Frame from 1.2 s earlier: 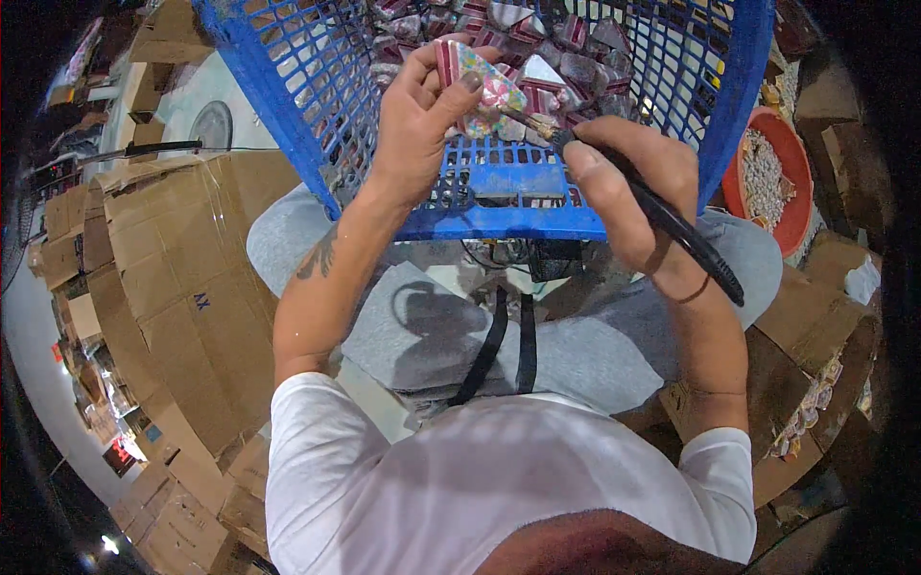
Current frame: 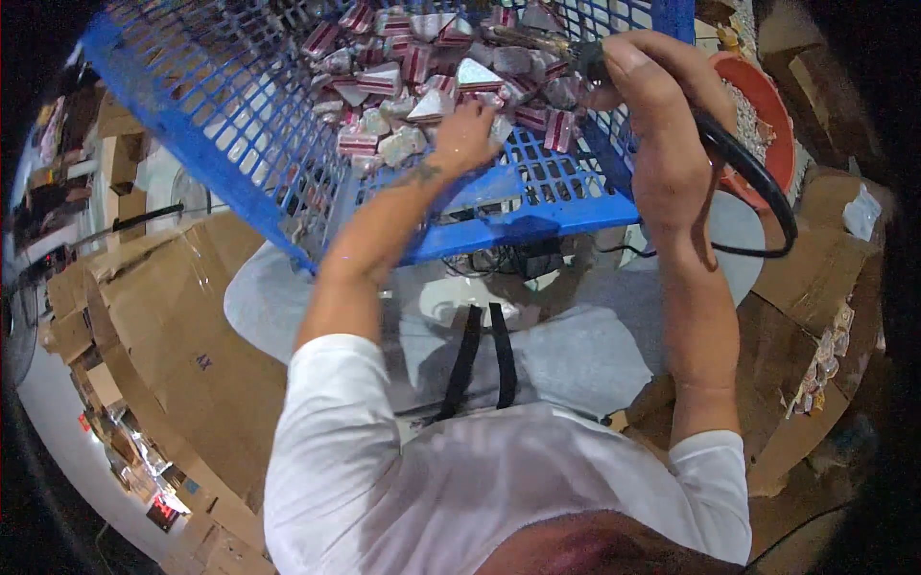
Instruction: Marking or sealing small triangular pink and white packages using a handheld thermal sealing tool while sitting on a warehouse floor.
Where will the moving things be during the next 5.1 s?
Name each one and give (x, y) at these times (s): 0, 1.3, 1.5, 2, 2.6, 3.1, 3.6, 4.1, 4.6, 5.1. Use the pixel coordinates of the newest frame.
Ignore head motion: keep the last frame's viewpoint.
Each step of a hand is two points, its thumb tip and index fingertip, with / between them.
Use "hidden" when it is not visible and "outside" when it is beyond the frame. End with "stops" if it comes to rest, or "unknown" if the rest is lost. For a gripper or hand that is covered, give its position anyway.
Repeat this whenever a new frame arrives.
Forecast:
black corded heat sealing iron: (619, 69) (547, 64) (603, 112) (523, 187) (525, 188) (526, 188) (541, 187) (522, 187) (606, 132) (624, 66)
triangular pink and white packet: hidden (499, 180) (435, 130) (400, 122) (408, 121) (402, 122) (405, 119) (409, 121) (333, 141) hidden
left hand: (496, 141)/(488, 113) (489, 166)/(507, 154) (399, 122)/(411, 92) (371, 111)/(378, 79) (377, 115)/(378, 82) (384, 120)/(364, 79) (376, 117)/(369, 81) (382, 117)/(370, 80) (275, 168)/(282, 124) (348, 174)/(324, 135)
right hand: (630, 59)/(608, 43) (497, 40)/(504, 34) (574, 93)/(562, 71) (497, 190)/(500, 154) (489, 196)/(496, 166) (493, 190)/(493, 161) (504, 194)/(503, 158) (488, 197)/(489, 161) (594, 113)/(579, 93) (650, 55)/(613, 30)

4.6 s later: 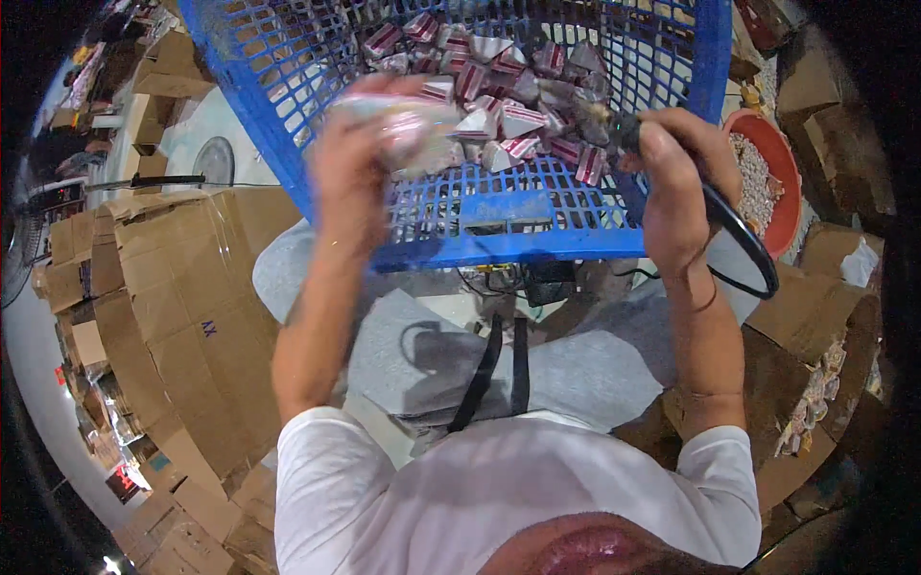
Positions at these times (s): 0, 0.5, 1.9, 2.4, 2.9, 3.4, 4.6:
black corded heat sealing iron: (659, 152) (672, 105) (588, 184) (585, 184) (583, 186) (580, 182) (698, 121)
triangular pink and white packet: hidden hidden (459, 119) (458, 120) (458, 121) (459, 120) (163, 221)
left hand: (347, 138)/(355, 101) (398, 167)/(380, 126) (441, 94)/(463, 79) (437, 94)/(460, 78) (441, 100)/(460, 80) (443, 101)/(459, 79) (182, 228)/(169, 214)
right hand: (653, 135)/(640, 120) (693, 98)/(666, 75) (556, 189)/(562, 157) (551, 189)/(557, 161) (550, 187)/(557, 164) (549, 185)/(553, 165) (695, 117)/(691, 87)

